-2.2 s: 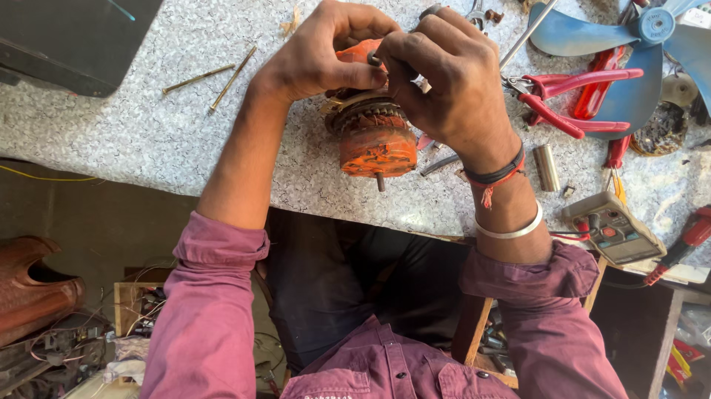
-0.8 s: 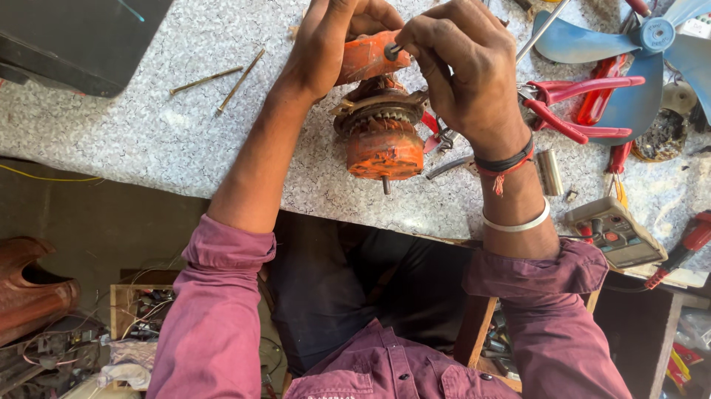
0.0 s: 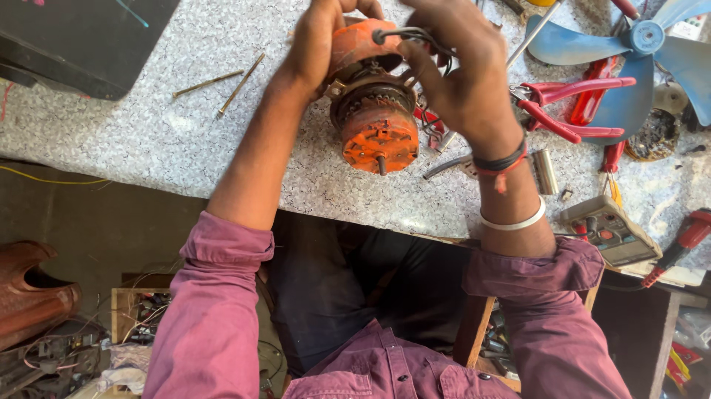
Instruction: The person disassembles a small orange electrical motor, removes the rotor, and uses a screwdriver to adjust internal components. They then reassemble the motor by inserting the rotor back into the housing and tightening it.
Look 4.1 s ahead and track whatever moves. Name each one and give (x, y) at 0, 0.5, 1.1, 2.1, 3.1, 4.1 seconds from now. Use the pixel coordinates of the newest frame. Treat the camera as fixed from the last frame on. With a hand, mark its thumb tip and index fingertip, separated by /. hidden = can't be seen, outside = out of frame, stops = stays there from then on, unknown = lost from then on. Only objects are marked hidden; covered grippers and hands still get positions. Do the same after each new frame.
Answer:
orange motor rear cover: (362, 44) (360, 38) (385, 29) (422, 11) (469, 7) (506, 30)
motor stator with copper windings and wires: (372, 100) (372, 100) (372, 100) (372, 100) (387, 100) (382, 101)
left hand: outside/(378, 23) outside/(383, 10) outside (383, 21)/outside (400, 42)/(395, 59) (409, 15)/(411, 37)
right hand: (407, 40)/(412, 21) (395, 39)/(407, 30) (369, 75)/outside (412, 49)/outside (465, 43)/outside outside

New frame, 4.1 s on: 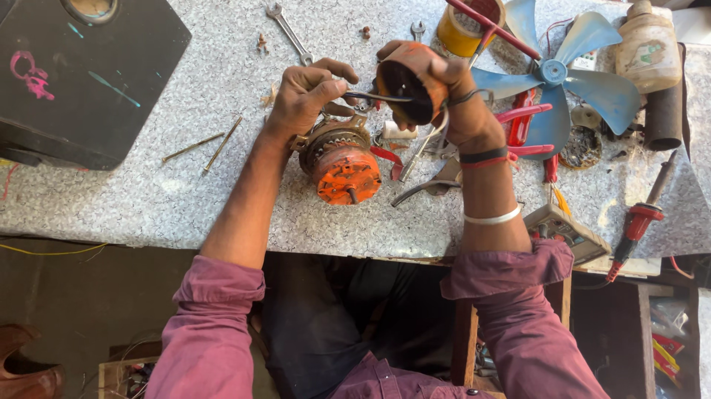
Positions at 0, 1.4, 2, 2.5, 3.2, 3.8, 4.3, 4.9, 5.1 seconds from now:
orange motor rear cover: (411, 84) (405, 55) (419, 53) (428, 48) (382, 64) (379, 63) (367, 96) hidden hidden
left hand: (345, 80)/(350, 94) (328, 79)/(351, 76) (335, 71)/(327, 102) (336, 70)/(326, 100) (348, 85)/(352, 49) (339, 70)/(331, 67) (340, 72)/(333, 69) (345, 71)/(332, 72) (340, 64)/(330, 76)
right hand: (441, 61)/(384, 57) (455, 29)/(384, 46) (463, 19)/(402, 38) (479, 16)/(410, 33) (414, 38)/(375, 57) (369, 59)/(395, 41) (342, 87)/(345, 65) (349, 78)/(351, 72) (351, 79)/(351, 68)

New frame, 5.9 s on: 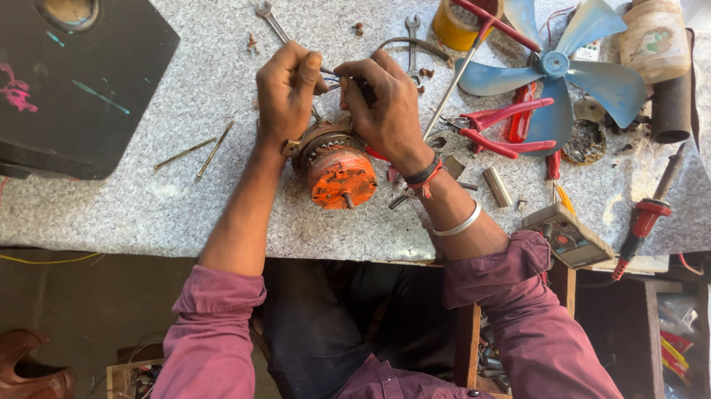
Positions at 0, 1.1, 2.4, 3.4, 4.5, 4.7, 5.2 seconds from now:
left hand: (318, 54)/(318, 73) (314, 55)/(318, 83) (314, 73)/(318, 73) (316, 72)/(319, 75) (333, 80)/(331, 70) (333, 80)/(329, 74) (335, 80)/(333, 62)
right hand: (345, 80)/(342, 74) (339, 83)/(339, 78) (325, 84)/(334, 74) (331, 87)/(339, 95) (339, 82)/(339, 76) (337, 83)/(342, 82) (342, 69)/(347, 67)

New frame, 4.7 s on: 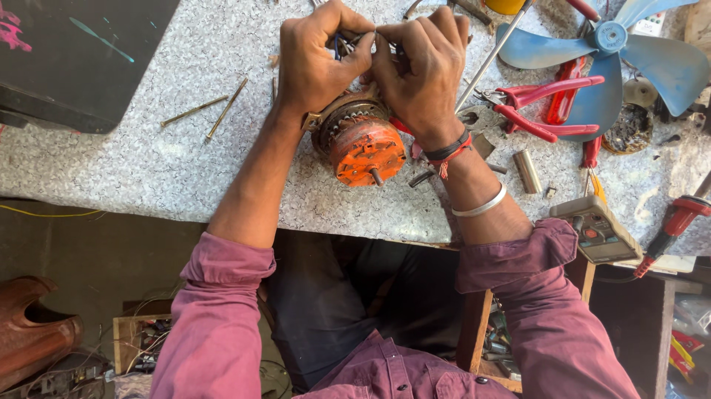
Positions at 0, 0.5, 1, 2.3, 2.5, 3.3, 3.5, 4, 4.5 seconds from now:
small red-handled wire cutters: (531, 106) (531, 106) (531, 106) (572, 41) (527, 39) (391, 31) (394, 30) (400, 27) (424, 43)
left hand: (372, 35)/(367, 27) (375, 34)/(373, 13) outside/(337, 4) (327, 14)/(334, 18) (329, 8)/(335, 13) (356, 25)/(356, 10) (362, 26)/(359, 11) (366, 35)/(368, 25) (334, 4)/(342, 15)
right hand: (376, 38)/(383, 38) (384, 22)/(390, 20) (458, 32)/(482, 10) outside outside/(449, 2) (388, 37)/(388, 19) (386, 32)/(390, 21) (377, 28)/(409, 33) (391, 73)/(395, 26)

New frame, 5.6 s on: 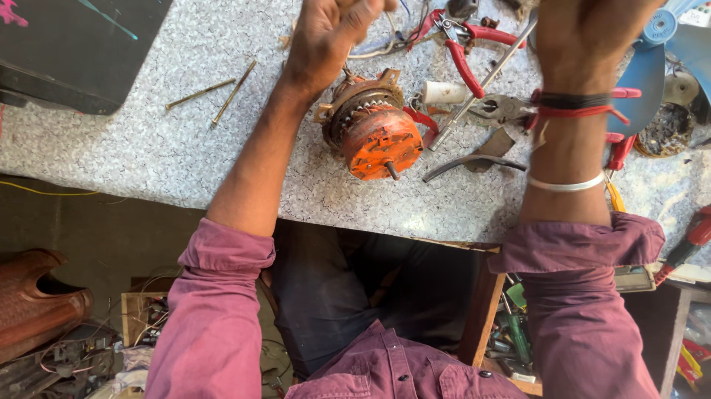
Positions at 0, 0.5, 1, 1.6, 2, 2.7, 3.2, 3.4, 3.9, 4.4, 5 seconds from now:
orange motor cover with rotor: (382, 145) (382, 145) (382, 145) (396, 173) (404, 175) (407, 176) (410, 172) (404, 180) (404, 185) (403, 189) (406, 192)
motor stator with copper windings and wires: (361, 107) (361, 107) (361, 107) (365, 143) (367, 145) (369, 143) (368, 143) (367, 141) (368, 141) (369, 144) (371, 146)

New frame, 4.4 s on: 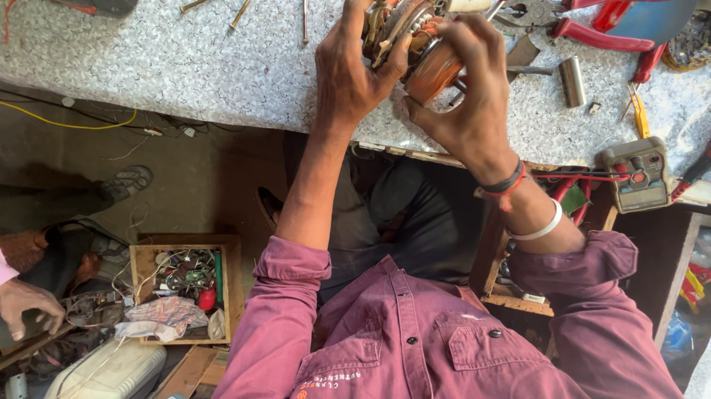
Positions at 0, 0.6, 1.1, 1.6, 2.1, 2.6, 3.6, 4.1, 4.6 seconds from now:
orange motor cover with rotor: (437, 69) (441, 69) (442, 67) (465, 77) (586, 111) (572, 57) (625, 63) stops
motor stator with copper windings and wires: (400, 30) (402, 34) (402, 35) (384, 35) (383, 38) (339, 16) (409, 60) (432, 74) (408, 85)
left hand: (410, 38)/outside (412, 42)/outside (410, 40)/outside (391, 25)/outside (354, 14)/(347, 25) outside (420, 33)/outside (473, 147)/(503, 93) (437, 123)/(441, 113)
right hand: (411, 95)/(446, 21) (415, 100)/(441, 38) (412, 96)/(448, 20) (468, 95)/(500, 31) (591, 143)/(628, 81) (530, 97)/(607, 33) (462, 129)/(476, 84) (497, 122)/(494, 100) (464, 139)/(463, 120)

